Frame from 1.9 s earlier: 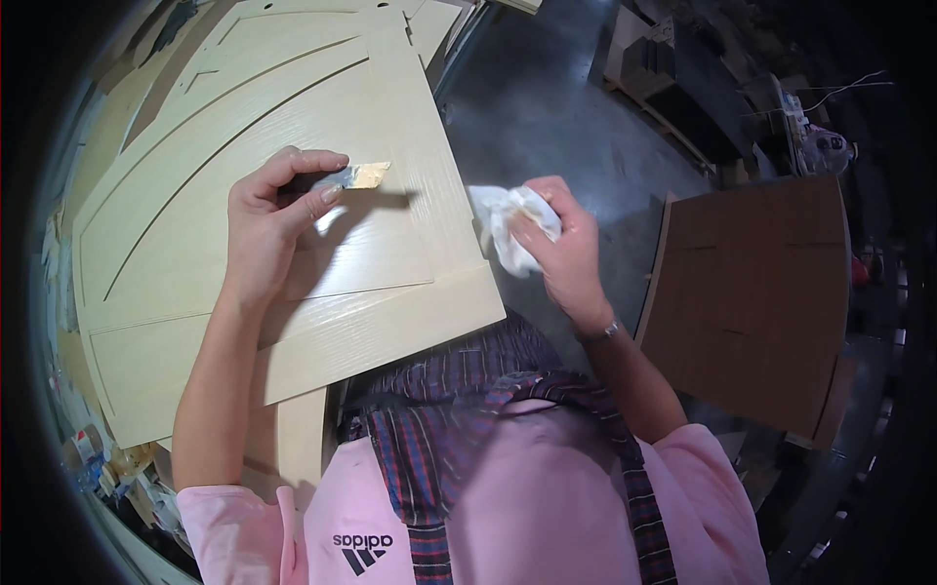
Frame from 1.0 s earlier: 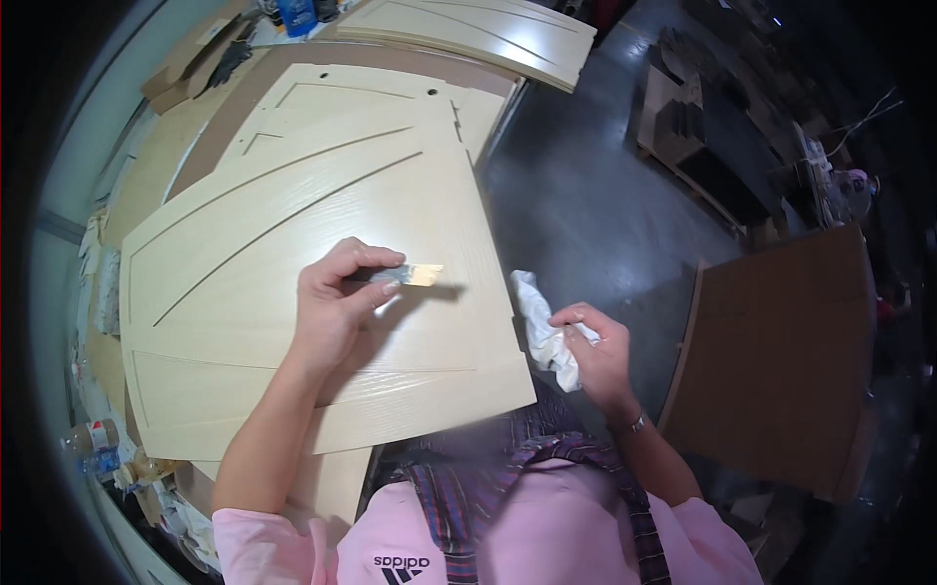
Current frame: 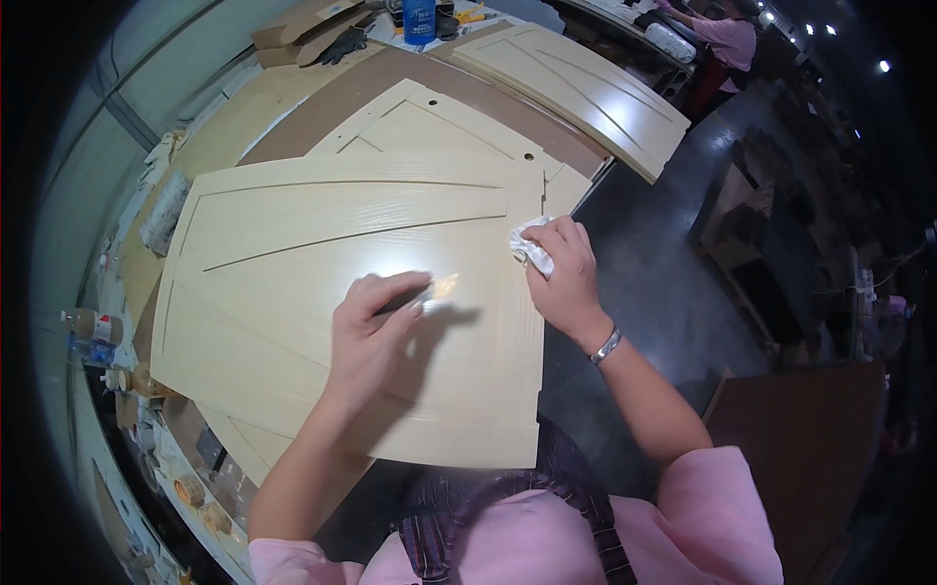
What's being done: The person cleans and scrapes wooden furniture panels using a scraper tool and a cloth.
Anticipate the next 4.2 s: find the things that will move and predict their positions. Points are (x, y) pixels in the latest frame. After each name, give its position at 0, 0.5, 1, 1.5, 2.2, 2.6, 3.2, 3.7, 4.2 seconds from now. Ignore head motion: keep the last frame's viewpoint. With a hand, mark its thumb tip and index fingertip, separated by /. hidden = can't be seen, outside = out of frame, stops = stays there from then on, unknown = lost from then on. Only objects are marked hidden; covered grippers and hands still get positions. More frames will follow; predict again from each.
small scraper blade with putty: (427, 291) (474, 217) (476, 215) (478, 198) (480, 198) (475, 197) (438, 187) (431, 180) (456, 192)
white cloth: (530, 246) (532, 249) (530, 250) (530, 250) (531, 250) (531, 251) (544, 243) (528, 173) (531, 177)
left hand: (417, 311)/(423, 282) (466, 226)/(475, 205) (466, 222)/(473, 204) (467, 205)/(473, 189) (471, 202)/(476, 188) (463, 200)/(473, 185) (427, 195)/(434, 176) (425, 190)/(425, 173) (443, 202)/(449, 186)
right hand: (536, 257)/(528, 237) (530, 268)/(528, 244) (526, 271)/(526, 244) (526, 272)/(527, 246) (528, 274)/(528, 246) (528, 274)/(528, 247) (548, 248)/(541, 230) (516, 182)/(514, 166) (520, 186)/(523, 176)

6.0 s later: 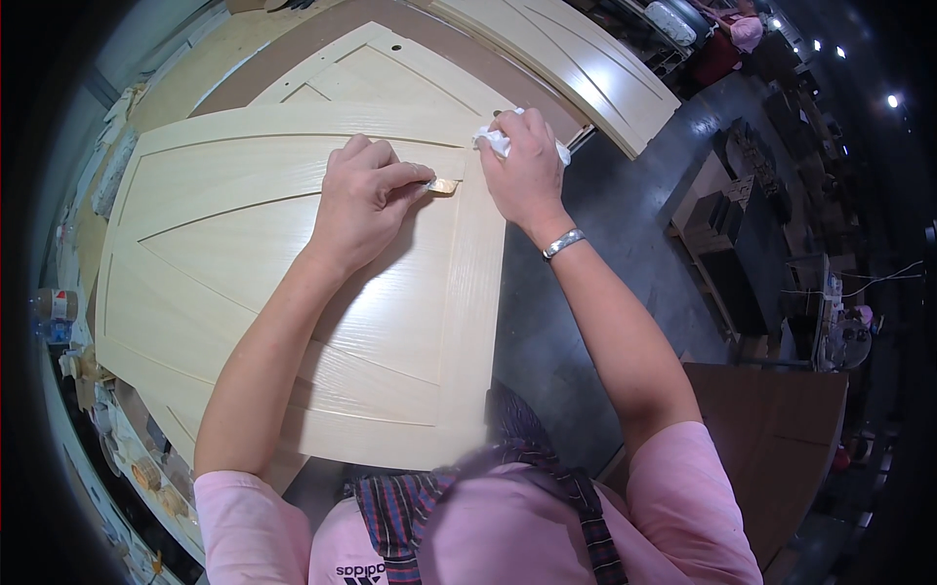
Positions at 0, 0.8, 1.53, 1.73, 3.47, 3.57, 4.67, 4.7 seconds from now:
cream wooden door panel: (299, 263) (299, 263) (299, 263) (299, 263) (304, 126) (335, 77) (391, 204) (385, 212)
small scraper blade with putty: (433, 186) (355, 125) (122, 318) (144, 484) hidden hidden hidden hidden
white cloth: (501, 140) (506, 113) (564, 120) (603, 202) (593, 520) (606, 566) (559, 409) (549, 413)
left hand: (417, 188)/(427, 170) (337, 147)/(345, 135) (144, 293)/(148, 279) (147, 489)/(147, 480) unknown
right hand: (485, 147)/(494, 135) (431, 110)/(438, 103) (552, 124)/(558, 121) (597, 206)/(596, 188) (645, 491)/(656, 427) (646, 493)/(675, 437) (586, 318)/(565, 319) (579, 322)/(559, 323)

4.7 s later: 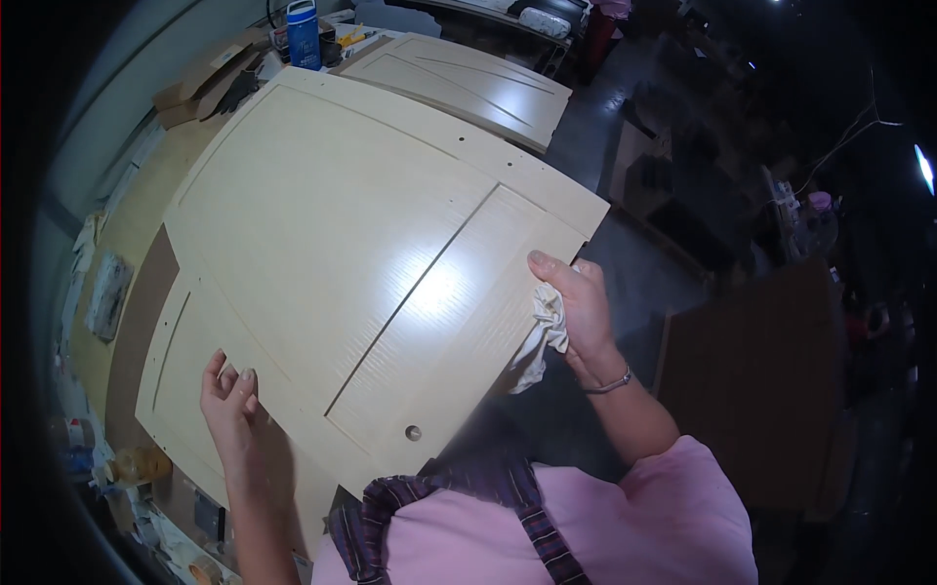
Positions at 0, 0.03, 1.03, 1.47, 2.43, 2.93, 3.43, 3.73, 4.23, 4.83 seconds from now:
cream wooden door panel: (366, 249) (363, 257) (309, 318) (289, 316) (293, 357) (280, 354) stops
white cloth: (540, 333) (535, 341) (443, 489) (501, 451) (483, 356) (492, 341) (501, 337) (501, 338) (500, 343) (517, 368)
left hand: (247, 373)/(225, 351) (247, 376)/(225, 353) (205, 406)/(180, 392) (205, 429)/(182, 404) (303, 559)/(287, 548) outside outside outside outside outside
right hand: (530, 260)/(517, 267) (527, 265)/(514, 273) (422, 463)/(420, 460) (472, 428)/(469, 428) (456, 394)/(450, 339) (466, 372)/(475, 331) (477, 358)/(478, 326) (478, 358)/(477, 325) (470, 365)/(479, 332) (481, 354)/(486, 336)

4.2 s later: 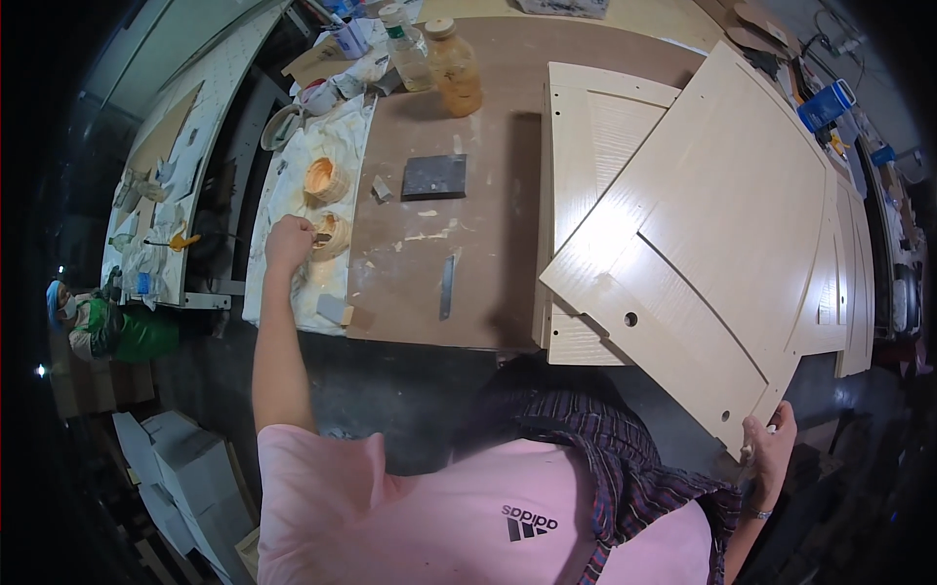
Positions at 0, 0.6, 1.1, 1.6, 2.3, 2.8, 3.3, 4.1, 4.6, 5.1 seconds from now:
cream wooden door panel: (717, 241) (717, 241) (745, 243) (723, 247) (712, 251) (720, 255) stops
small scraper blade with putty: (321, 237) (338, 230) (739, 353) (707, 421) (708, 425) (713, 420) (711, 421) (710, 423) (706, 427) (703, 428)
white cloth: (767, 430) (749, 451) (825, 331) (818, 321) stops
left hand: (309, 236)/(308, 235) (323, 242)/(329, 238) (720, 367)/(729, 348) (682, 431)/(715, 415) (689, 435)/(710, 419) (695, 429)/(717, 414) unknown
right hand: (748, 416)/(762, 408) (756, 420)/(762, 415) (809, 262)/(813, 258) (799, 254)/(796, 250) stops

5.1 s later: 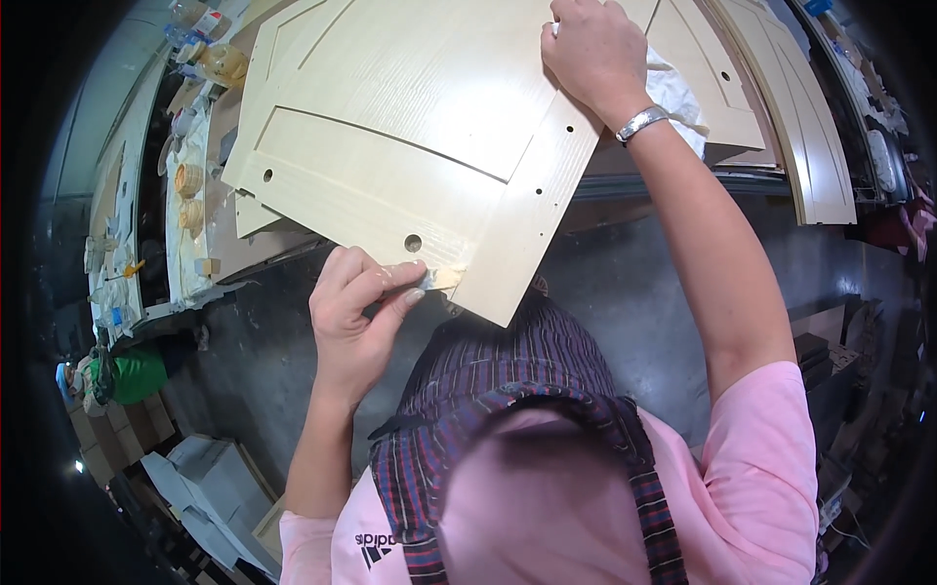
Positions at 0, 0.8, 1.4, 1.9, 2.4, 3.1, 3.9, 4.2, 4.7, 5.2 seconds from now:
small scraper blade with putty: (436, 278) (438, 289) (433, 280) (432, 274) (434, 298) (425, 305) (435, 283) (438, 281) (438, 267) (434, 287)
left hand: (415, 296)/(416, 266) (411, 303)/(413, 276) (415, 301)/(416, 272) (412, 291)/(413, 264) (404, 312)/(409, 282) (404, 320)/(405, 292) (413, 298)/(415, 270) (414, 298)/(418, 270) (417, 287)/(422, 261) (412, 304)/(415, 274)

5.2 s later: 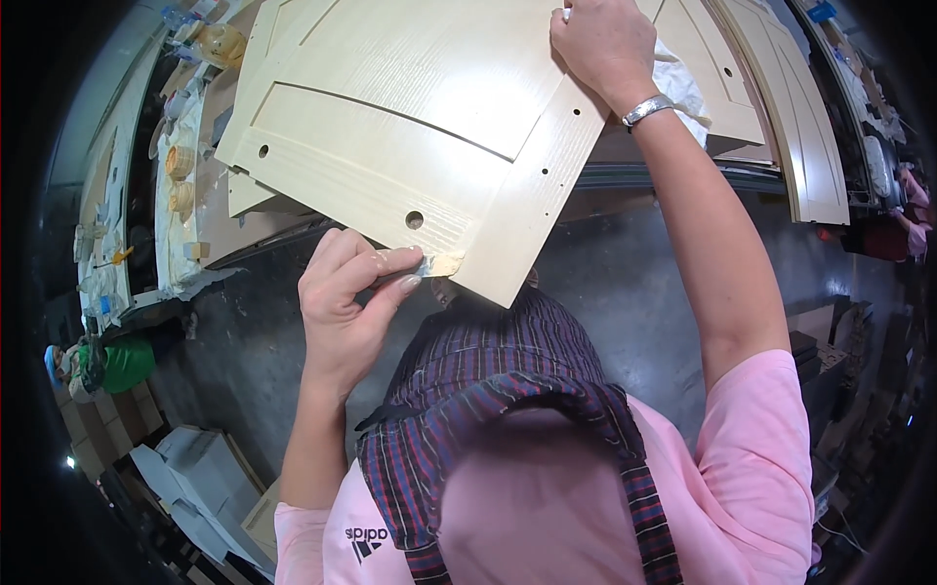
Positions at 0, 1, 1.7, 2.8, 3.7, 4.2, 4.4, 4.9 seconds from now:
cream wooden door panel: (422, 50) (422, 50) (422, 50) (440, 50) (452, 43) (464, 42) stops
small scraper blade with putty: (433, 266) (440, 234) (422, 262) (483, 151) (500, 138) (494, 129) (505, 129) (499, 143)
left hand: (410, 284)/(415, 252) (416, 255)/(420, 225) (400, 278)/(403, 248) (457, 166)/(471, 139) (476, 147)/(487, 128) (469, 138)/(479, 118) (479, 140)/(491, 120) (470, 152)/(484, 132)

